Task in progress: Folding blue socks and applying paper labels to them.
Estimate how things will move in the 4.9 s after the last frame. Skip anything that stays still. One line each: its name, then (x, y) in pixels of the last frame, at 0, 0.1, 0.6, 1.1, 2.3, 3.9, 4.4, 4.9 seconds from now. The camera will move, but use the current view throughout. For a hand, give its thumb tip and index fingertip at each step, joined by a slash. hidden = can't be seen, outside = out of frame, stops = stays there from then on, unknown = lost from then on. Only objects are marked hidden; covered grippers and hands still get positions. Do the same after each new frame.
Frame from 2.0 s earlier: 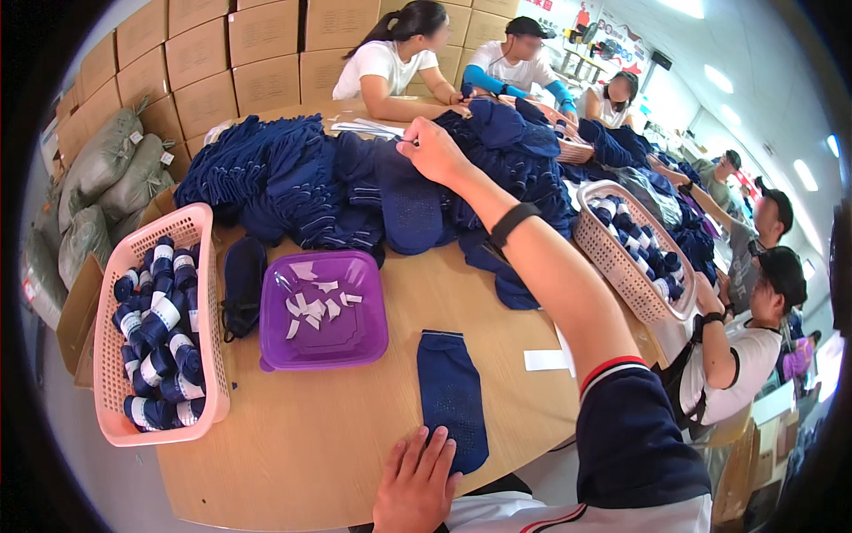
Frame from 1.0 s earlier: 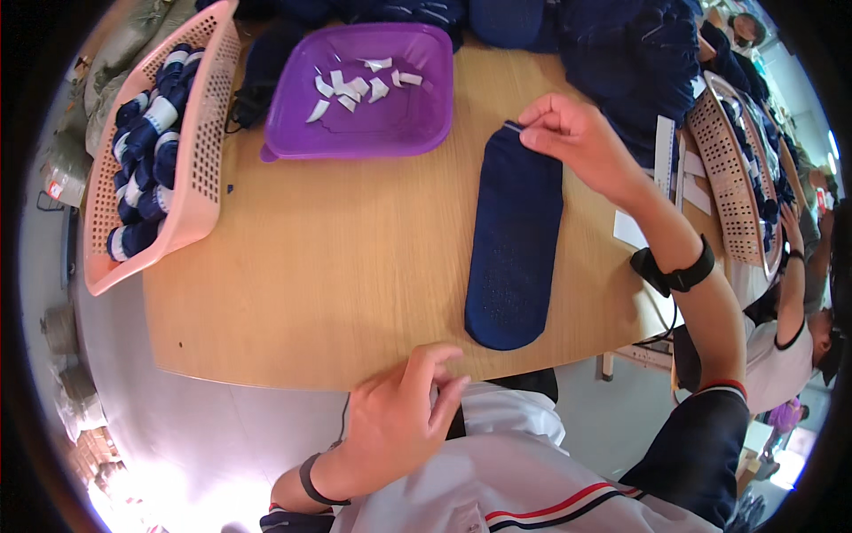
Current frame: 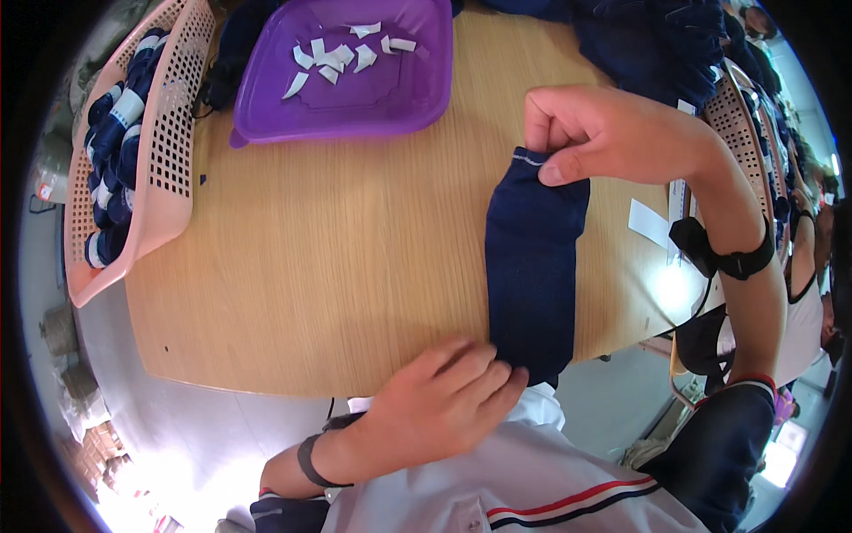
navy blue sock: hidden hidden (512, 307) (515, 316) (537, 248) hidden hidden (572, 92)
navy blue sock: (534, 266) (528, 262) (514, 302) (513, 310) (544, 244) hidden hidden (572, 92)
navy satin eye mask: (237, 47) (237, 47) (237, 47) (237, 47) (237, 47) outside (801, 416) (535, 270)
left hand: (491, 400)/(511, 382) (506, 381)/(530, 342) (489, 387)/(481, 330) (478, 394)/(473, 334) (527, 376)/(547, 316) (528, 322)/(538, 272) (446, 298)/(454, 242) (498, 258)/(547, 212)
right hand: (548, 180)/(548, 158) (538, 171)/(537, 146) (540, 364)/(536, 352) (529, 379)/(528, 372) (542, 291)/(510, 217) outside outside (571, 250)/(565, 240)

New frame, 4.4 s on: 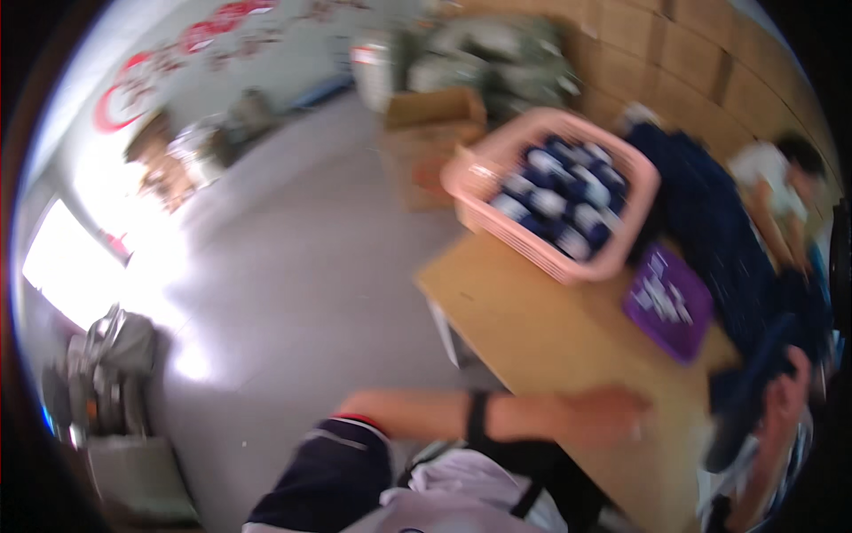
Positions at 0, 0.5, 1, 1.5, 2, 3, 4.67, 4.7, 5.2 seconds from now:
navy satin eye mask: (750, 393) (650, 452) (647, 449) (647, 432) (635, 452) (646, 456) (626, 450) stops
left hand: (622, 432)/(641, 413) (640, 439)/(674, 431) (627, 447)/(684, 422) (625, 447)/(681, 427) (636, 452)/(673, 427) (622, 462)/(688, 408) (579, 498)/(625, 478) (579, 502)/(627, 478) (580, 511)/(636, 477)
right hand: (757, 319)/(763, 304) (668, 457)/(666, 455) (673, 456)/(659, 459) (644, 468)/(626, 473) outside/(551, 507) (666, 437)/(670, 453) (639, 447)/(655, 455) (640, 448)/(655, 455) (731, 375)/(738, 372)

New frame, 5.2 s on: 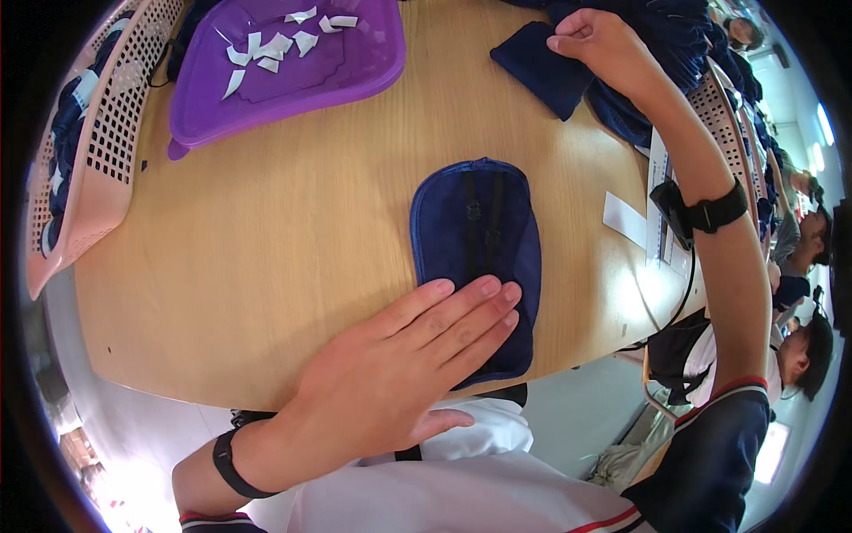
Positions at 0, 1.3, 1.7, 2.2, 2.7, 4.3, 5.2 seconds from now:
navy blue sock: (543, 69) (488, 252) (478, 289) (458, 289) (487, 271) (487, 256) (509, 293)
navy blue sock: (543, 69) (488, 252) (478, 289) (458, 289) (487, 271) (487, 256) hidden
navy satin eye mask: (477, 266) (496, 358) (508, 358) (477, 346) (484, 357) (494, 355) (490, 348)
left hand: (462, 424)/(507, 322) (450, 419)/(518, 329) (440, 421)/(503, 342) (444, 456)/(513, 395) (443, 372)/(522, 273) (430, 391)/(521, 335) (453, 316)/(496, 267)
right hand: (560, 45)/(571, 37) (485, 208)/(459, 141) (468, 273)/(409, 230) (447, 268)/(403, 211) (491, 228)/(453, 155) (522, 277)/(495, 241) (520, 337)/(505, 327)

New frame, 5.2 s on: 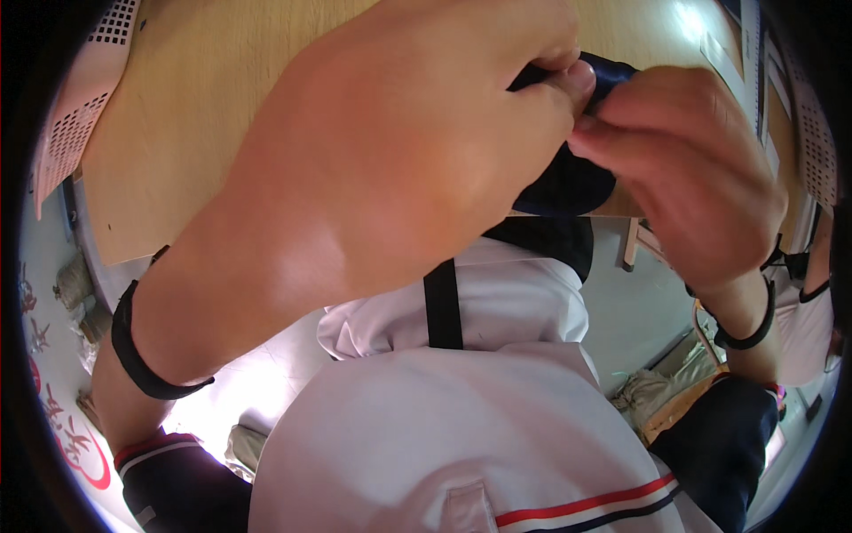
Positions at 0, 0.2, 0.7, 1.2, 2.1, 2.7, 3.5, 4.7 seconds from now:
navy satin eye mask: (566, 153) (563, 139) (582, 106) (589, 95) (657, 132) (543, 102) (548, 91) (629, 307)
white printed paper label: (748, 34) (748, 34) (748, 34) (748, 34) (748, 34) (748, 34) (767, 80) (581, 73)
left hand: (515, 98)/(574, 38) (493, 117)/(547, 58) (525, 191)/(557, 143) (513, 141)/(567, 137) (659, 201)/outside (592, 137)/(523, 64) (608, 159)/(539, 43) (600, 370)/(638, 246)
right hand: (606, 155)/(592, 115) (657, 94)/(645, 17) (700, 130)/(706, 71) (739, 151)/(754, 120) (610, 151)/outside (727, 124)/(760, 90) (766, 161)/(780, 138) (661, 105)/(605, 27)

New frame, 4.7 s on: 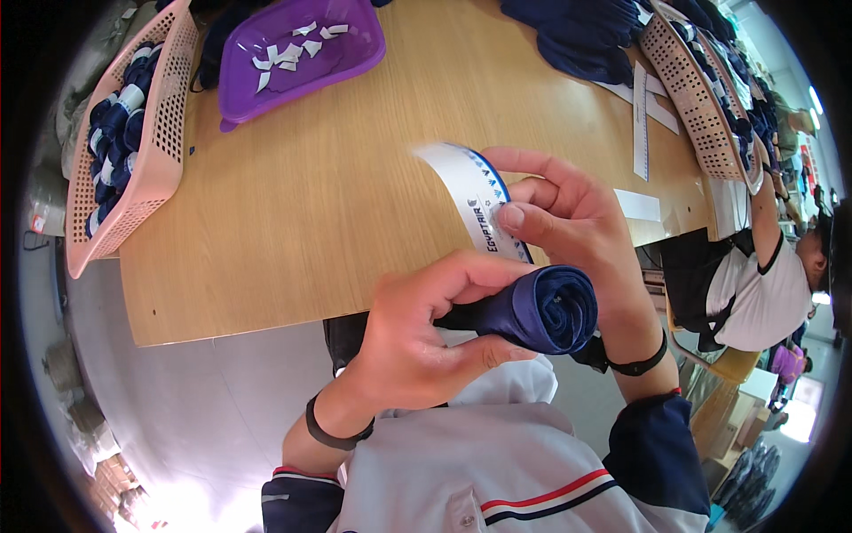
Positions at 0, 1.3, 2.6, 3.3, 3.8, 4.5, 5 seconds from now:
navy satin eye mask: (526, 310) (482, 215) (573, 244) (550, 198) (557, 192) (538, 238) (476, 330)
white printed paper label: (479, 200) (452, 268) (519, 183) (559, 239) (555, 222) (522, 247) (528, 251)
left hand: (526, 352)/(518, 278) (485, 236)/(474, 191) (519, 246)/(505, 231) (498, 249)/(536, 215) (529, 269)/(530, 210) (451, 231)/(472, 207) (431, 279)/(425, 291)
right hand: (509, 208)/(486, 169) (501, 230)/(518, 172) (572, 288)/(569, 188) (559, 212)/(536, 165) (578, 225)/(531, 151) (570, 252)/(538, 183) (483, 356)/(483, 277)

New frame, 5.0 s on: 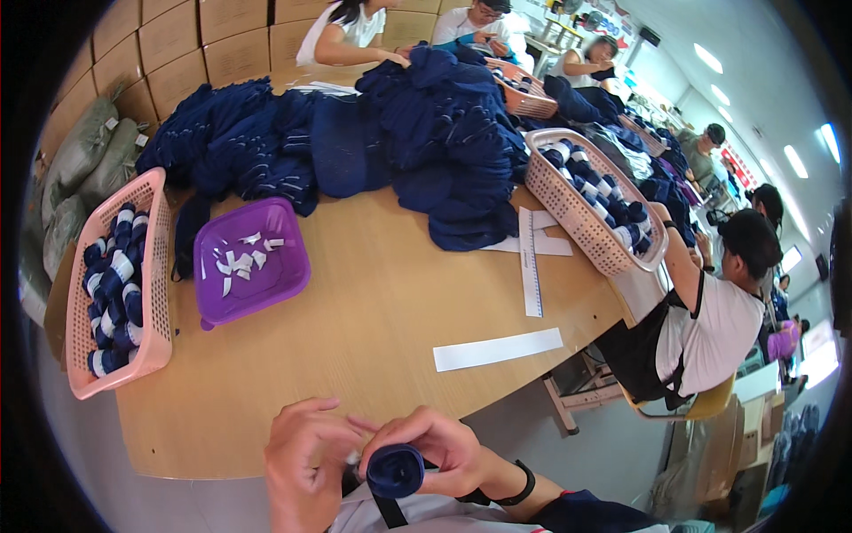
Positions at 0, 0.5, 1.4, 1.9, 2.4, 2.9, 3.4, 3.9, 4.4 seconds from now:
navy satin eye mask: (395, 470) (428, 402) (450, 394) (455, 494) (79, 264) hidden hidden hidden hidden
white printed paper label: (422, 417) (421, 420) (450, 401) (164, 329) (74, 270) hidden hidden hidden hidden
navy blue sock: hidden hidden hidden hidden hidden hidden (364, 142) (330, 135) (366, 336)
left hand: (364, 442)/(363, 449) (410, 453)/(416, 462) (218, 259)/(227, 237) (401, 485)/(426, 468) (81, 273)/(67, 260) (215, 456)/(197, 420) (276, 433)/(265, 405) (271, 432)/(267, 407) (364, 435)/(365, 409)
right hand: (405, 486)/(394, 438) (425, 417)/(407, 356) (489, 359)/(410, 351) (422, 437)/(371, 471) (422, 436)/(349, 457) (468, 139)/(446, 123) (358, 98)/(367, 92) (393, 60)/(394, 51) (358, 142)/(356, 143)

